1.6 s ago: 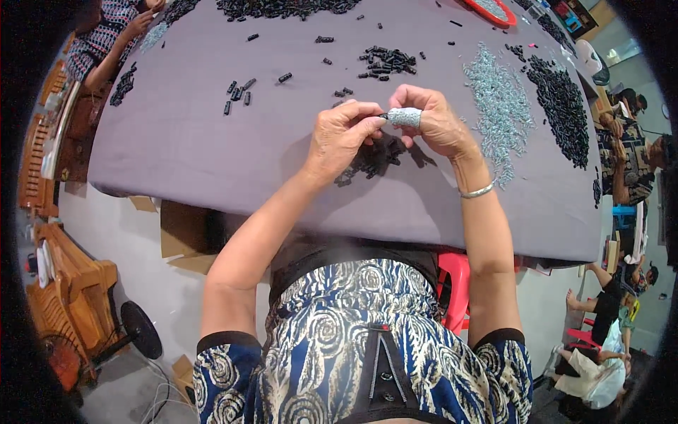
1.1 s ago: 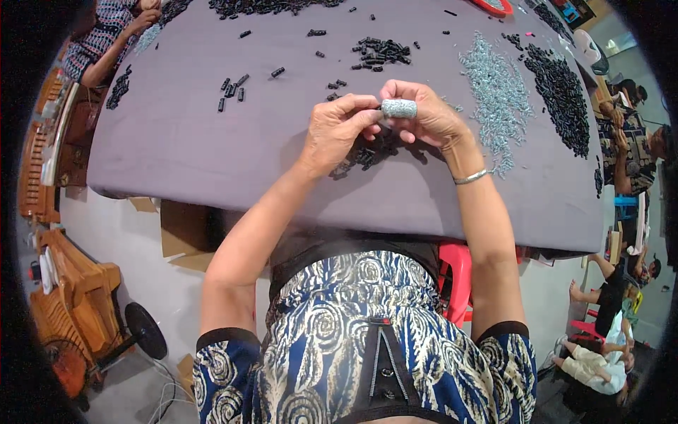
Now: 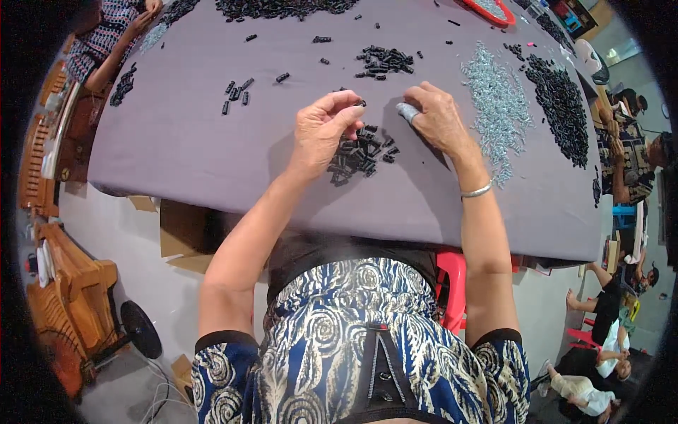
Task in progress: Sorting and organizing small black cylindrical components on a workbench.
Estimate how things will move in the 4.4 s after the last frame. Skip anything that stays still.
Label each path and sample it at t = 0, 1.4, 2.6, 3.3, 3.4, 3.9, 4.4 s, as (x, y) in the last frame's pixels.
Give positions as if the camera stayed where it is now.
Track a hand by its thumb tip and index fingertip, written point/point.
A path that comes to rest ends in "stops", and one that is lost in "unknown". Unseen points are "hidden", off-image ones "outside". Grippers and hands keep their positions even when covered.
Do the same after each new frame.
left hand: (359, 108)/(359, 100) (349, 102)/(351, 94) (366, 118)/(370, 111) (361, 114)/(366, 110) (362, 114)/(367, 109) (363, 113)/(369, 109) (361, 113)/(365, 105)
right hand: (410, 105)/(411, 96) (389, 77)/(386, 71) (388, 115)/(384, 106) (384, 111)/(376, 102) (383, 112)/(377, 103) (383, 114)/(377, 104) (380, 111)/(372, 107)

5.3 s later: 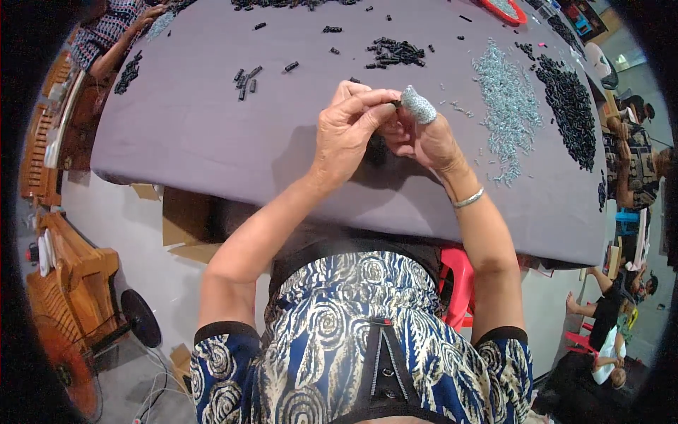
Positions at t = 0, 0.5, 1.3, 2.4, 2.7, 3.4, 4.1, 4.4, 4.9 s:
black cylindrical housing: (393, 104) hidden hidden (274, 86) stops
left hand: (393, 111)/(396, 97) (409, 130)/(408, 109) (278, 77)/(276, 67) (366, 99)/(375, 97) (385, 122)/(388, 113) stops
right hand: (408, 90)/(384, 107) (415, 102)/(383, 123) (431, 97)/(431, 92) (439, 102)/(443, 101) (433, 119)/(439, 118) (400, 112)/(399, 112) (403, 106)/(402, 106) stops

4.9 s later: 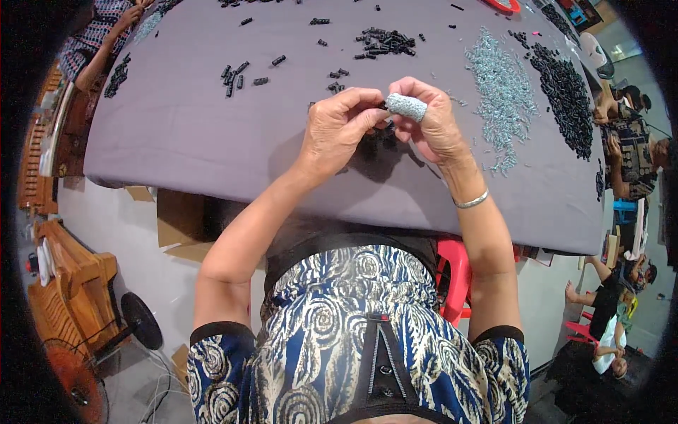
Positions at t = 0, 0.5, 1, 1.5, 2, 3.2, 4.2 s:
black cylindrical housing: (381, 106) (376, 93) (348, 81) (377, 106) (382, 111) (386, 111) (397, 105)
left hand: (378, 111)/(383, 102) (370, 100)/(374, 90) (349, 86)/(350, 78) (371, 110)/(375, 101) (379, 117)/(382, 106) (380, 115)/(382, 107) (390, 112)/(395, 101)
right hand: (396, 96)/(394, 96) (404, 91)/(401, 92) (403, 120)/(394, 111) (398, 112)/(399, 108) (394, 110)/(394, 107) (398, 114)/(393, 107) (430, 83)/(403, 105)

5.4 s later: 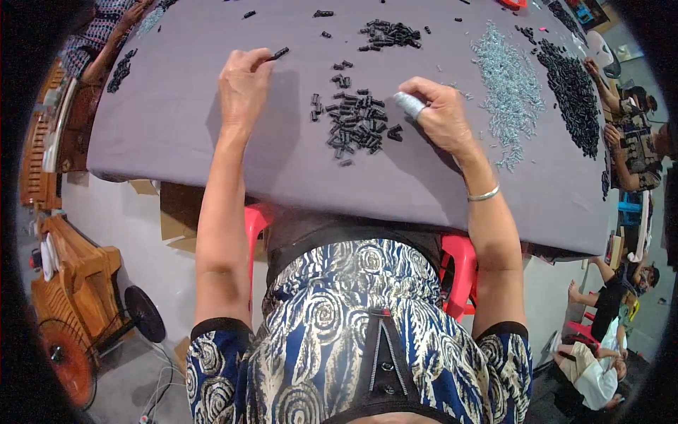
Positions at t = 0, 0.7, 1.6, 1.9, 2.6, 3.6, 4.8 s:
left hand: (269, 61)/(268, 52) (294, 61)/(291, 51) (302, 68)/(300, 58) (304, 68)/(302, 59) (350, 69)/(359, 61) (307, 82)/(313, 70) (354, 100)/(356, 93)
right hand: (401, 96)/(403, 95) (391, 109)/(388, 104) (446, 88)/(445, 81) (447, 88)/(445, 75) (452, 81)/(450, 62) (413, 100)/(407, 90) (389, 62)/(373, 48)

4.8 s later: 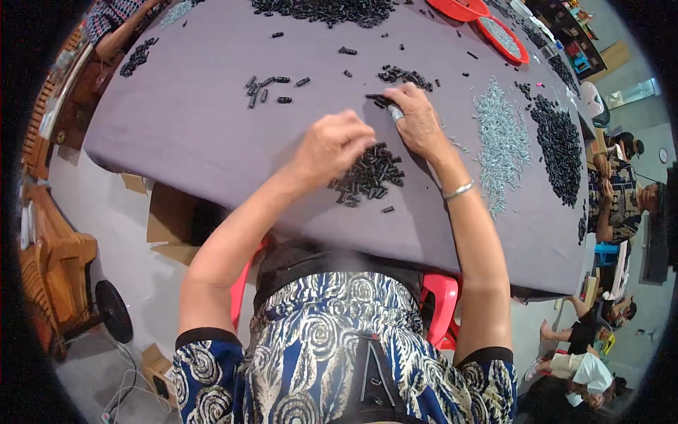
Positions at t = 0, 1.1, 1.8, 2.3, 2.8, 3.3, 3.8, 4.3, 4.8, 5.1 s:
black cylindrical housing: hidden (351, 121) (356, 129) (372, 140) (379, 140) (379, 140) (375, 135) (352, 118) (349, 114) (333, 105)
left hand: (365, 141)/(368, 135) (341, 128)/(349, 116) (351, 132)/(357, 124) (370, 144)/(373, 137) (373, 146)/(378, 139) (375, 147)/(379, 138) (370, 139)/(375, 131) (352, 123)/(356, 117) (348, 120)/(349, 110) (336, 111)/(336, 102)
right hand: (398, 108)/(386, 94) (421, 124)/(419, 115) (468, 128)/(469, 123) (439, 145)/(441, 139) (396, 144)/(397, 142) (398, 147)/(392, 135) (416, 132)/(413, 120) (464, 119)/(461, 113) (456, 121)/(452, 111) (480, 124)/(478, 116)

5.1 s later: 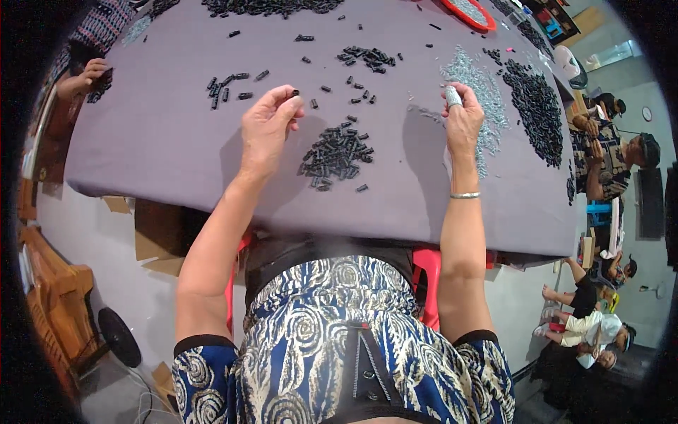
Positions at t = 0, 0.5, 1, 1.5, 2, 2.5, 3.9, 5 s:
black cylindrical housing: (295, 93) (302, 97) (311, 101) (327, 109) (338, 119) (344, 125) (352, 122) hidden
small black cylindrical insert: (372, 100) (372, 100) (372, 100) (364, 94) (344, 118) (347, 124) (357, 121) hidden
left hand: (297, 98)/(297, 90) (303, 103)/(305, 95) (311, 106)/(313, 99) (324, 116)/(328, 107) (335, 126)/(339, 119) (342, 132)/(344, 124) (350, 131)/(353, 121) (345, 128)/(349, 119)
right hand: (450, 93)/(448, 85) (435, 96)/(434, 89) (390, 102)/(387, 91) (383, 103)/(381, 94) (357, 119)/(355, 112) (359, 123)/(357, 118) (383, 104)/(364, 120) (369, 127)/(365, 152)

